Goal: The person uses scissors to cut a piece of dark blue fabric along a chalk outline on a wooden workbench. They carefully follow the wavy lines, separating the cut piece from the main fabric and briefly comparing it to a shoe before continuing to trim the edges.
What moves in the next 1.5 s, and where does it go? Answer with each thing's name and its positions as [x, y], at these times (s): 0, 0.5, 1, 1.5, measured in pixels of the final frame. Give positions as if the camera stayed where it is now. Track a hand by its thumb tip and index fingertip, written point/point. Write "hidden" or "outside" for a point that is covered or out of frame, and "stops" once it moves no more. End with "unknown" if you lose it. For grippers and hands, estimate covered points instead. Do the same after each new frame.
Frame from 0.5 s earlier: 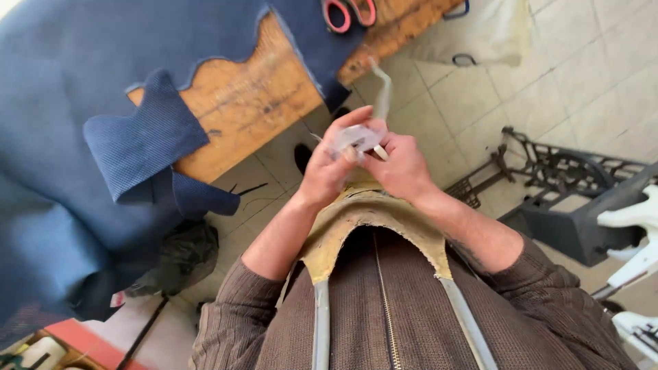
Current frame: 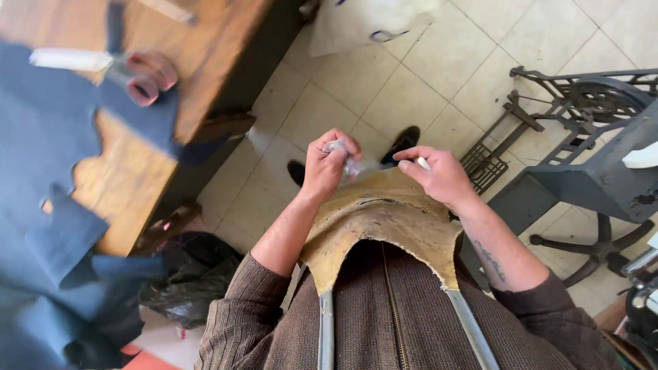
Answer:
crumpled clear plastic wrapper: [342, 155] [401, 3] outside hidden
white marking pen: [423, 163] [478, 58] [535, 90] [529, 101]
left hand: [349, 152]/[355, 148] [397, 12]/outside outside outside
right hand: [405, 165]/[400, 157] [464, 57]/[461, 63] [522, 86]/[523, 101] [516, 100]/[516, 110]

